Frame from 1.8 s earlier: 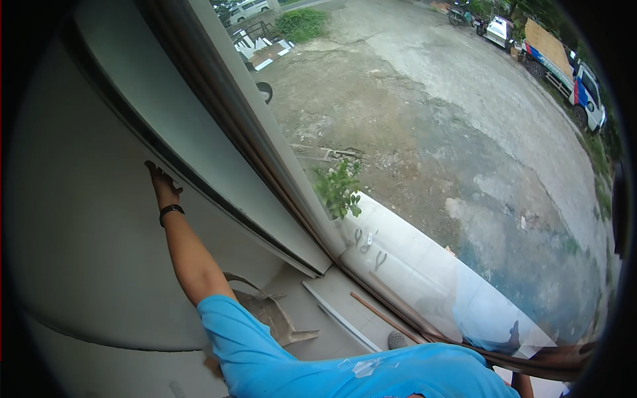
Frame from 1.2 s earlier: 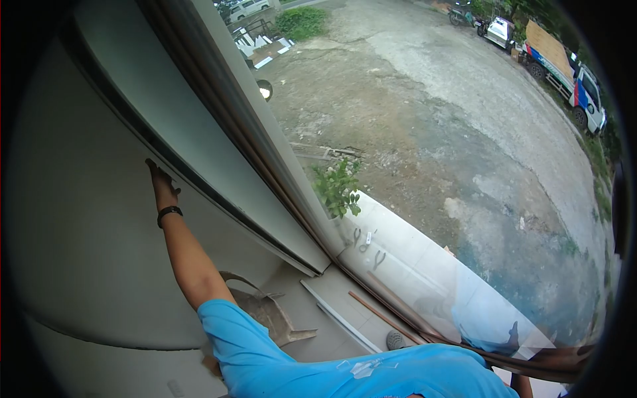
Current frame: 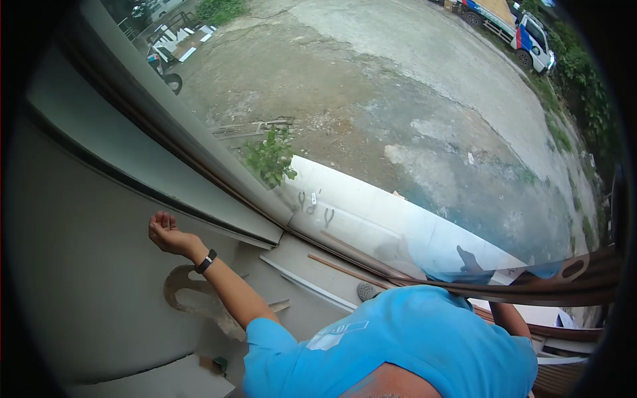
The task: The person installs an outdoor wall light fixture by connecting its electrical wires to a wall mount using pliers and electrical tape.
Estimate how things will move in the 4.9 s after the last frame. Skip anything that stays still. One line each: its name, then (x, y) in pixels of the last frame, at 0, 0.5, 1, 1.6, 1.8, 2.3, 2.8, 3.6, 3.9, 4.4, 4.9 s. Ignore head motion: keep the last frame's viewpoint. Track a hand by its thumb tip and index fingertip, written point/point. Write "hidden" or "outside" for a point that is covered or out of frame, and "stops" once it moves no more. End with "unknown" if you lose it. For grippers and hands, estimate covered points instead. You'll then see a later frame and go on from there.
black electrical tape roll: (310, 210) (310, 210) (310, 210) (310, 210) (310, 210) (310, 210) (310, 210) (310, 210) (310, 210) (308, 213) (310, 186)
small white and blue box: (315, 198) (315, 198) (315, 198) (315, 198) (315, 198) (315, 198) (315, 198) (315, 198) (315, 198) (315, 198) (336, 206)
left hand: (151, 224)/(156, 215) (339, 232)/(337, 225) (482, 328)/(477, 304) (428, 309)/(429, 308) (418, 304)/(418, 307) (408, 278)/(408, 281) (395, 232)/(394, 238) (339, 174)/(343, 177) (339, 170)/(341, 177) (343, 169)/(346, 177) (318, 184)/(315, 193)
right hand: (394, 235)/(391, 226) (427, 282)/(422, 274) (450, 278)/(438, 273) (459, 280)/(446, 267) (467, 274)/(443, 267) (415, 196)/(404, 191) (385, 153)/(381, 153) (316, 174)/(316, 174) (311, 196)/(311, 198) (307, 212)/(307, 211) (310, 185)/(308, 188)

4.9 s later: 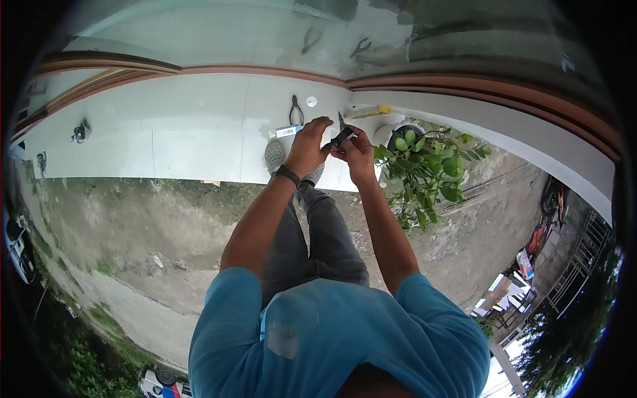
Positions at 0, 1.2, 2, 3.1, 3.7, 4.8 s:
black electrical tape roll: (342, 136) (567, 316) hidden hidden hidden hidden
left hand: (327, 146)/(328, 123) (583, 314)/(582, 311) unknown
right hand: (344, 137)/(345, 131) (566, 316)/(566, 305) unknown

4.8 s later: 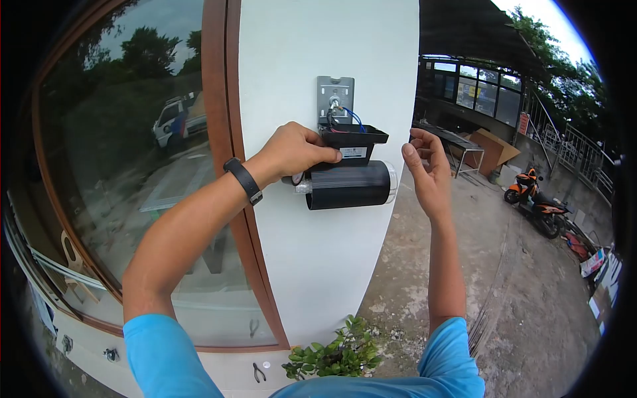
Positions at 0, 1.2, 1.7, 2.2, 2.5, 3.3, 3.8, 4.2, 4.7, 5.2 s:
black electrical tape roll: (294, 178) hidden hidden (275, 135) (268, 169) (314, 154) (313, 232) (316, 284) (278, 317) (251, 324)
black cylindrical wall light fixture: (348, 177) (368, 165) (373, 162) (362, 168) (353, 181) (352, 192) stops
left hand: (338, 158)/(323, 158) (311, 112)/(332, 103) (308, 113)/(331, 109) (295, 116)/(298, 86) (276, 137)/(286, 116) (307, 160)/(329, 110) (318, 225)/(307, 181) (301, 271)/(305, 255) (274, 295)/(276, 298) (236, 307)/(240, 310)
right hand: (396, 149)/(410, 135) (362, 103)/(370, 103) (362, 98)/(370, 99) (365, 104)/(371, 105) (358, 117)/(366, 118) (339, 145)/(350, 141) (309, 266)/(335, 223) (327, 276)/(322, 269) (275, 334)/(291, 312) (251, 338)/(262, 319)

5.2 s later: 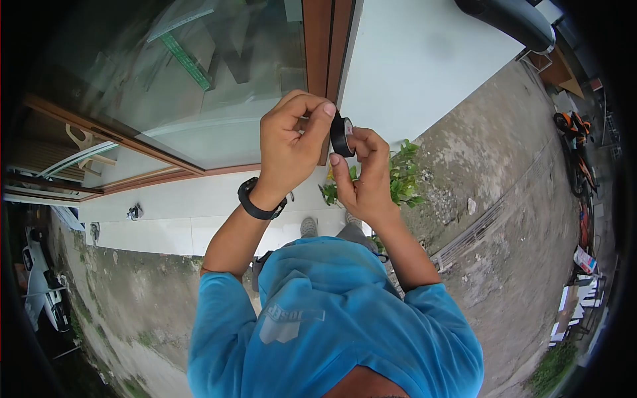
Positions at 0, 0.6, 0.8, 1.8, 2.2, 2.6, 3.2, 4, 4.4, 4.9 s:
black electrical tape roll: (342, 136) (338, 138) (342, 142) (370, 118) (370, 134) (360, 168) (349, 206) (319, 192) (314, 190) (314, 190)
strip of black electrical tape: hidden (269, 138) (270, 144) (348, 118) (339, 119) (340, 111) (307, 204) (259, 214) (272, 202) (297, 135)
left hand: (327, 105)/(329, 110) (224, 138)/(234, 136) (233, 148)/(239, 143) (349, 134)/(345, 122) (344, 125)/(338, 117) (348, 121)/(352, 112) (309, 207)/(302, 207) (259, 216)/(260, 212) (272, 204)/(266, 199) (293, 144)/(296, 127)
right hand: (335, 158)/(358, 129) (318, 143)/(321, 131) (313, 145)/(314, 142) (369, 126)/(373, 120) (371, 133)/(372, 125) (378, 125)/(380, 116) (326, 200)/(327, 197) (302, 201)/(302, 195) (289, 191)/(289, 199) (307, 139)/(308, 136)

